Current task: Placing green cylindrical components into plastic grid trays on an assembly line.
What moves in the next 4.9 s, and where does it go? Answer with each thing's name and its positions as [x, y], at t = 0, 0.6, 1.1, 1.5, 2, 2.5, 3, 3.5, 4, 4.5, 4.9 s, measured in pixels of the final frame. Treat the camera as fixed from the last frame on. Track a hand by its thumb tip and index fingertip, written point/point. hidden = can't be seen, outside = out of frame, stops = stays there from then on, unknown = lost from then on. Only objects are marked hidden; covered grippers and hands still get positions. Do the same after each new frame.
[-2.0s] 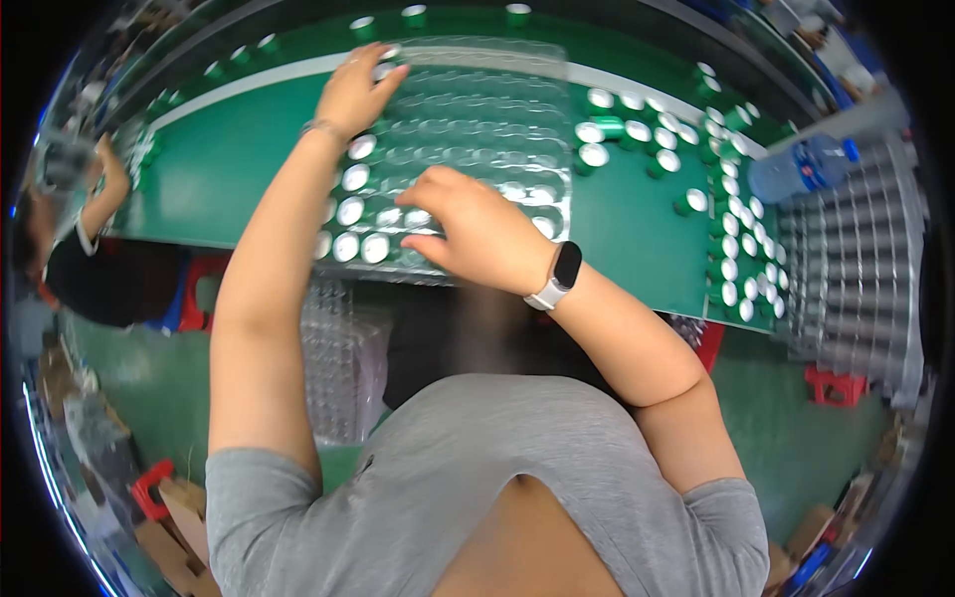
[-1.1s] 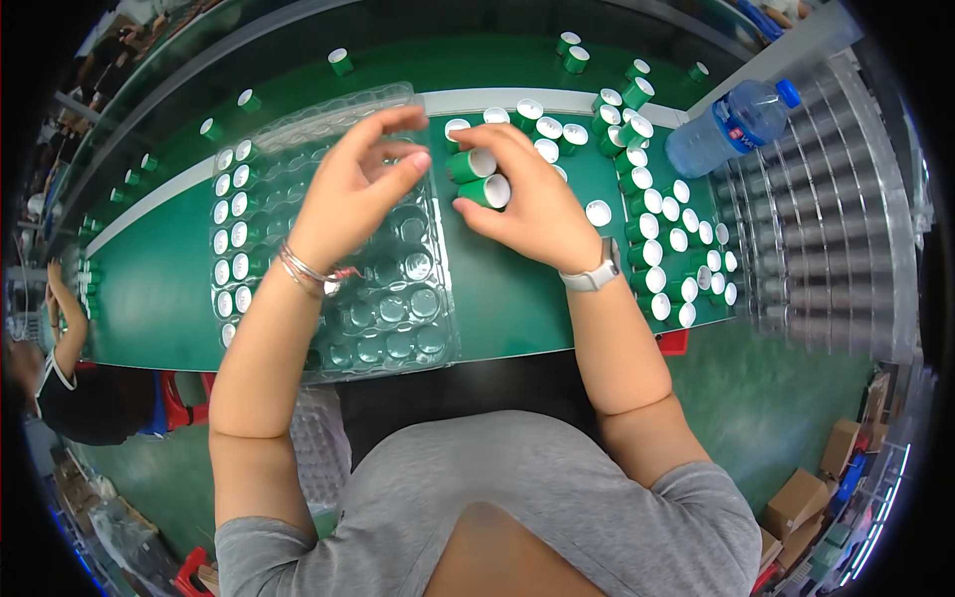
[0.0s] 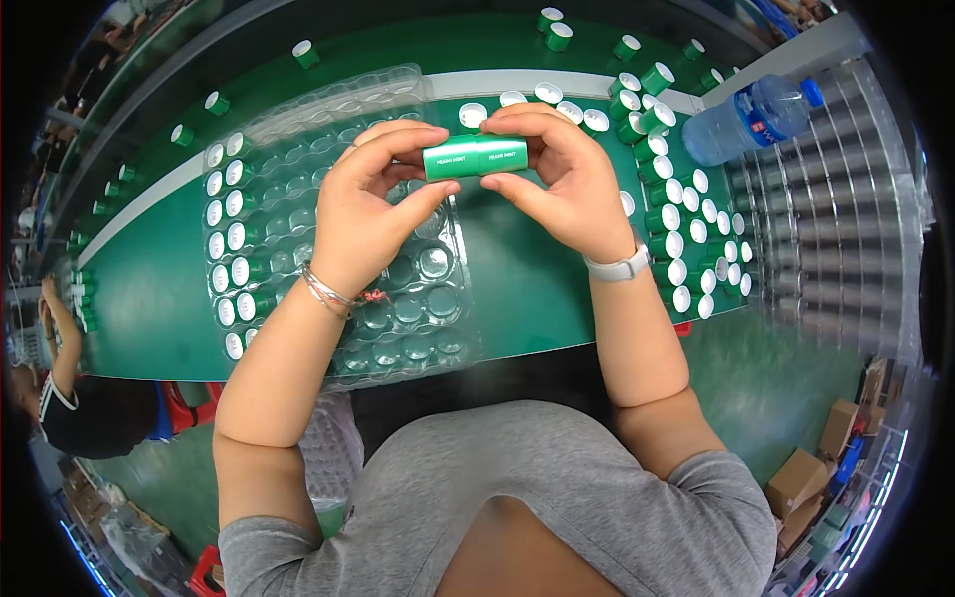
green cylinder with white cap: [451, 160] [427, 150] [436, 160] [437, 161] [310, 110] [259, 316] [278, 336] [278, 336] [278, 336] hidden hidden
green cylinder with white cap: [503, 155] [483, 150] [478, 152] [476, 153] [501, 135] [461, 176] [311, 298] [265, 301] stops
green cylinder with white cap: [473, 118] [473, 118] [473, 118] [473, 118] [473, 118] [473, 118] [473, 118] [473, 118] [473, 118] [467, 117] [440, 104]
green cylinder with white cap: [524, 149] [524, 149] [524, 149] [524, 149] [524, 149] [524, 149] [524, 149] [524, 149] [524, 149] [523, 142] [529, 127]
left hand: [449, 189]/[444, 133] [429, 144]/[422, 115] [458, 185]/[440, 129] [454, 190]/[436, 138] [325, 140]/[332, 80] [265, 332]/[259, 293] [279, 355]/[275, 316] [245, 341]/[239, 311] [249, 287]/[248, 256] [465, 131]/[469, 88] [438, 106]/[437, 79]
right hand: [492, 180]/[489, 120] [479, 159]/[476, 139] [478, 178]/[468, 120] [478, 180]/[468, 122] [495, 145]/[488, 100] [458, 190]/[449, 139] [327, 304]/[304, 270] [284, 304]/[263, 276] [440, 217]/[433, 190] [528, 158]/[521, 118] [520, 142]/[524, 104]

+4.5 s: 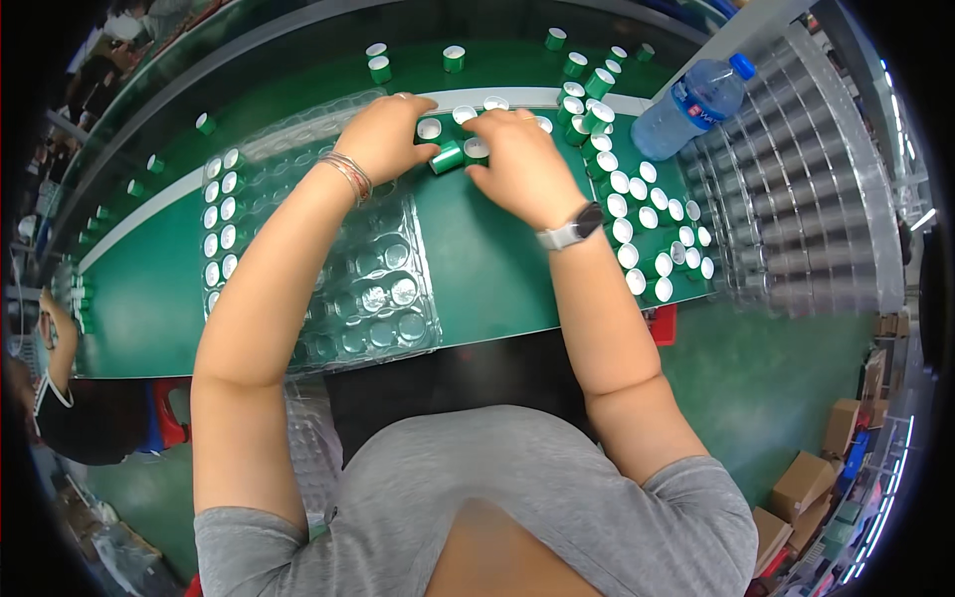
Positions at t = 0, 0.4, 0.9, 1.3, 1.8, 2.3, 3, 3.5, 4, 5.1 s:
green cylinder with white cap: [428, 131] [400, 118] [374, 153] [389, 147] [398, 150] [397, 148] [401, 148] [383, 149] stops
green cylinder with white cap: [476, 149] [476, 133] [443, 142] [440, 139] [439, 142] [438, 143] [443, 142] [421, 145] [424, 147] [427, 139]
left hand: [426, 144]/[430, 107] [398, 120]/[399, 99] [355, 125]/[393, 123] [385, 148]/[390, 119] [388, 152]/[394, 132] [379, 145]/[393, 132] [397, 170]/[393, 127] [401, 165]/[390, 115] [404, 174]/[392, 128] [401, 172]/[389, 130]
right hand: [481, 164]/[473, 129] [469, 147]/[470, 114] [456, 129]/[433, 117] [444, 148]/[440, 117] [441, 147]/[438, 124] [442, 144]/[436, 129] [447, 160]/[432, 118] [433, 161]/[419, 120] stops

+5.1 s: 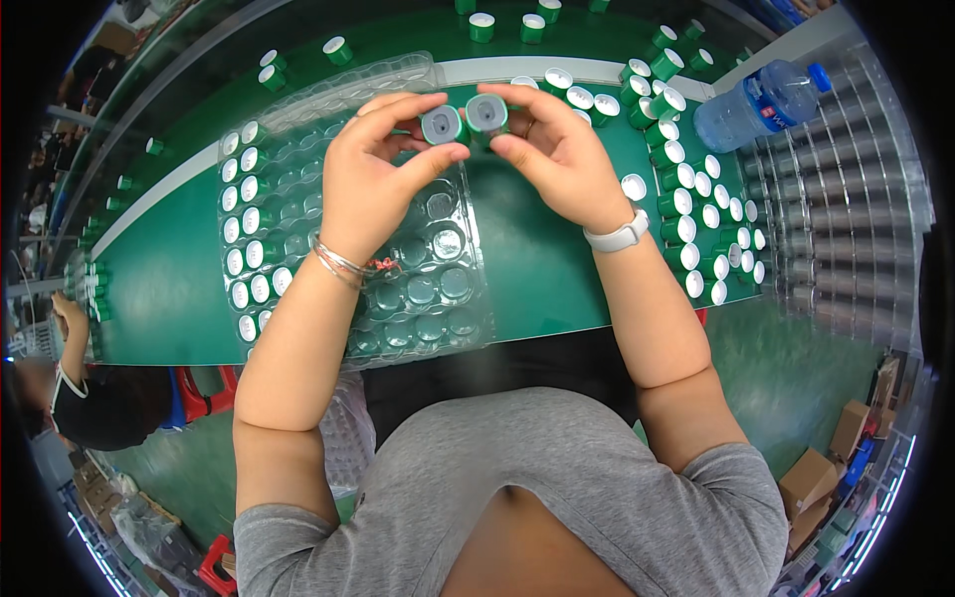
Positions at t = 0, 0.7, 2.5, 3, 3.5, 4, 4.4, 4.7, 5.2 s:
green cylinder with white cap: [442, 125] [449, 135] [279, 235] stops
green cylinder with white cap: [486, 115] [508, 129] [267, 205] [270, 206] stops
green cylinder with white cap: hidden hidden [499, 134] [492, 133] [486, 133] [388, 122] [423, 145] [431, 141] [429, 130]
green cylinder with white cap: [524, 84] [524, 84] [524, 84] [515, 81] [506, 78] [483, 104] [490, 114] [480, 125] [480, 125]
left hand: [457, 151]/[441, 101] [458, 157]/[455, 104] [256, 211]/[241, 181] [397, 157]/[397, 110] [481, 149]/[491, 114] [391, 125]/[400, 93] [440, 170]/[428, 113] [442, 167]/[422, 106] [406, 124]/[411, 112]
right hand: [492, 145]/[479, 93] [502, 156]/[482, 98] [282, 210]/[263, 195] [496, 96]/[479, 71] [523, 94]/[516, 72] [488, 119]/[474, 85] [492, 130]/[483, 88] [479, 145]/[470, 100] [480, 147]/[476, 95]

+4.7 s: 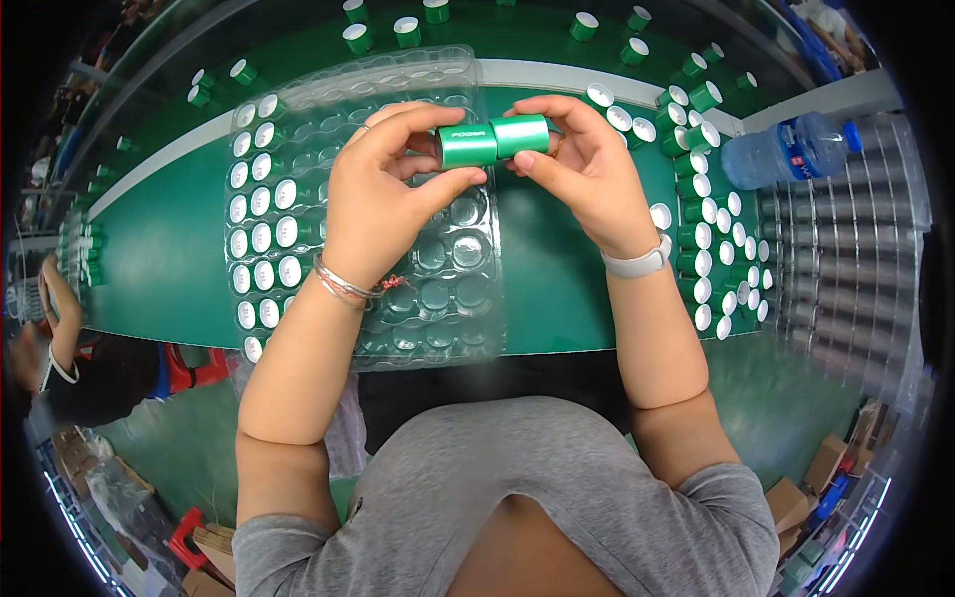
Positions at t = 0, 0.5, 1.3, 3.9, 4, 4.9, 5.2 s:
green cylinder with white cap: [467, 145] [466, 133] [468, 136] [485, 162] [485, 162] [489, 159] [493, 159]
green cylinder with white cap: [521, 136] [521, 136] [520, 137] [526, 128] [527, 128] [529, 128] [546, 118]
left hand: [475, 175]/[461, 106] [445, 125]/[448, 110] [452, 138]/[448, 116] unknown
right hand: [518, 157]/[514, 107] [519, 160]/[522, 104] [516, 160]/[512, 109] [503, 163]/[521, 114] [503, 164]/[521, 114] [506, 162]/[527, 109] [518, 146]/[537, 102]

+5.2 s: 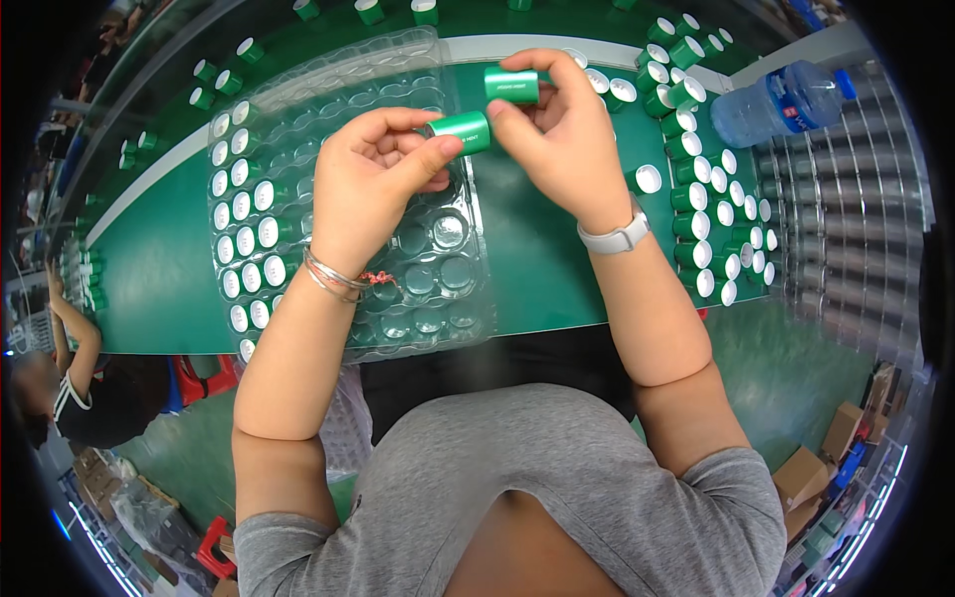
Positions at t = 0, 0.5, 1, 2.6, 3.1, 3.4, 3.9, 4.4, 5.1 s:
green cylinder with white cap: [512, 87] [501, 84] [515, 92] [508, 165] [508, 165] [508, 164] [508, 164] [506, 164] [512, 159]
left hand: [446, 141]/[439, 120] [433, 127]/[432, 115] [439, 138]/[437, 118] [447, 157]/[448, 130] [446, 158]/[447, 131] [447, 160]/[446, 129] [445, 158]/[449, 131] [445, 161]/[449, 132] [391, 129]/[416, 118]
right hand: [487, 118]/[501, 71] [488, 103]/[491, 63] [484, 95]/[505, 70] [465, 177]/[453, 126] unknown

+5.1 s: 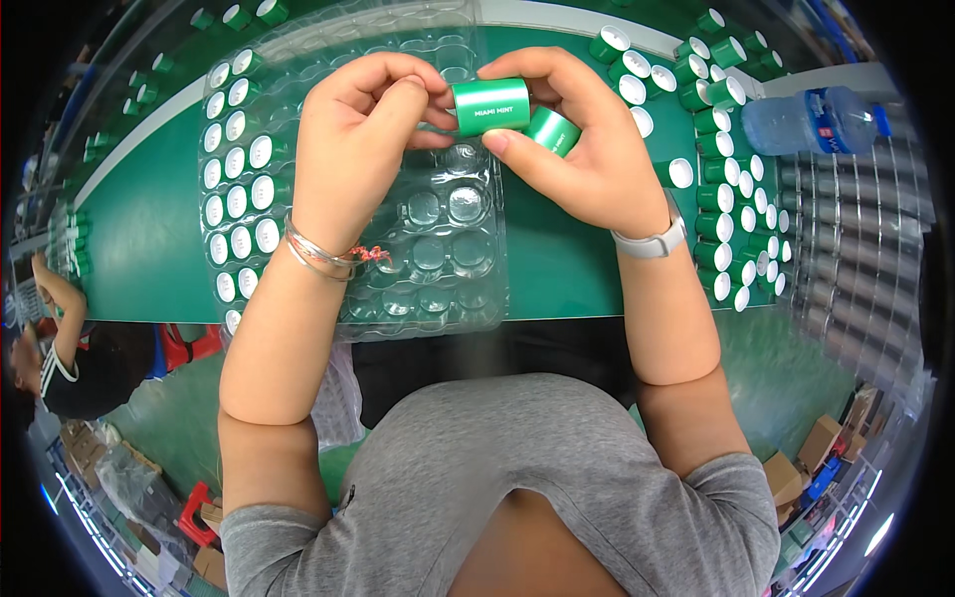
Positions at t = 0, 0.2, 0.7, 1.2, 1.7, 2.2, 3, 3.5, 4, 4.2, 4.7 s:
green cylinder with white cap: [491, 107] [496, 99] [497, 92] [495, 98] [479, 73] [469, 68] [465, 70] [458, 73] [465, 76] [466, 75] [448, 68]
green cylinder with white cap: [554, 131] [557, 126] [543, 129] [536, 145] [542, 69] [530, 70] [526, 72] [519, 79] [527, 77] stops
left hand: [416, 83]/[446, 74] [429, 75]/[446, 74] [479, 105]/[473, 67] [483, 111]/[477, 74] [461, 89]/[460, 50] [452, 79]/[451, 45] [448, 80]/[450, 45] [443, 73]/[447, 42] [451, 106]/[442, 37] [452, 107]/[447, 37] [440, 78]/[452, 28]
right hand: [490, 140]/[490, 77] [495, 136]/[490, 71] [501, 116]/[487, 67] [508, 87]/[486, 80] [526, 76]/[522, 46] [512, 97]/[508, 44] [507, 101]/[505, 51] [506, 98]/[502, 56] [515, 103]/[515, 24] [516, 106]/[511, 31] [509, 92]/[506, 48]

